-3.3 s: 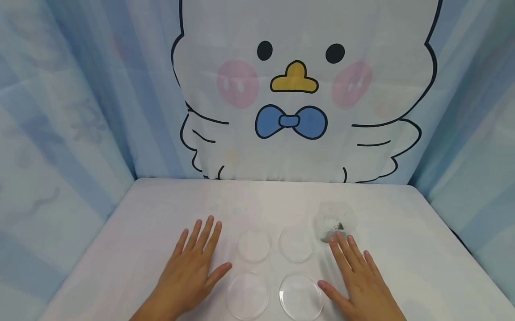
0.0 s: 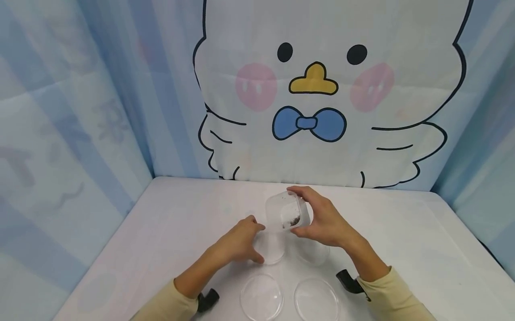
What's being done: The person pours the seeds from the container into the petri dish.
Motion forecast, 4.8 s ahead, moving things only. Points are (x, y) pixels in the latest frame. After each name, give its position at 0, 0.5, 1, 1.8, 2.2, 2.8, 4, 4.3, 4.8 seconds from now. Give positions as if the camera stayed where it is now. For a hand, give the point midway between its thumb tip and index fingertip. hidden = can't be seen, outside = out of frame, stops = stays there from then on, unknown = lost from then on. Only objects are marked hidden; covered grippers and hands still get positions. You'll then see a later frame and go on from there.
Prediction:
clear plastic seed container: (287, 211) (286, 214) (285, 217) (284, 219) stops
right hand: (292, 209) (288, 212) (287, 214) (284, 218) (283, 218) (282, 219) (280, 219) stops

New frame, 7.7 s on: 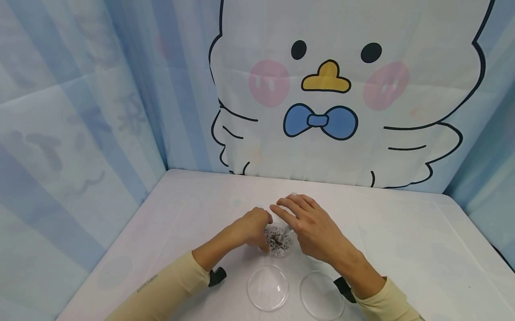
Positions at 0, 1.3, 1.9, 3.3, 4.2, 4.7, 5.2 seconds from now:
clear plastic seed container: (289, 216) (286, 215) (286, 216) (328, 206) stops
right hand: (286, 216) (282, 218) (285, 214) (333, 199) (325, 206) (288, 259) (277, 290)

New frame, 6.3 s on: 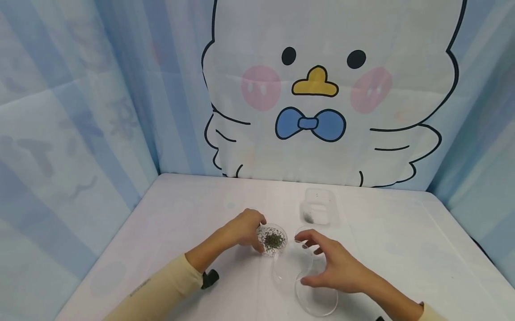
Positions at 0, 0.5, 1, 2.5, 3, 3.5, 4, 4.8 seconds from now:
clear round petri dish lid: (292, 266) (308, 238) (306, 231) (269, 237) stops
left hand: (266, 236) (266, 236) (266, 237) (243, 234) (243, 233) (260, 229) (302, 233) (313, 242)
right hand: (298, 258) (312, 227) (308, 218) (264, 240) (264, 244) (281, 227) (321, 215) (329, 204)

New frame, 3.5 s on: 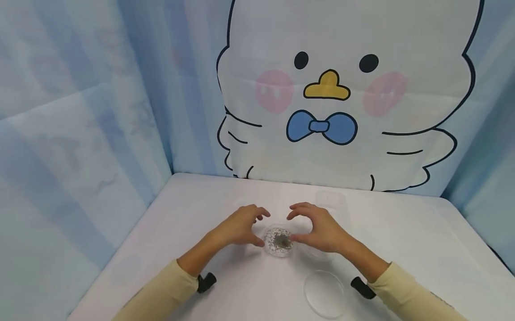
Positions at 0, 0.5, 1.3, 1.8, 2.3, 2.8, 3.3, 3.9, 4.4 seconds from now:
clear plastic seed container: (331, 207) (331, 207) (332, 209) (337, 208) (356, 206) (355, 209) (356, 211) (352, 216) (352, 219)
left hand: (270, 229) (311, 235) (322, 244) stops
right hand: (291, 228) (331, 217) (339, 207) (345, 203) (363, 202) (361, 207) (360, 209) (354, 215) (351, 218)

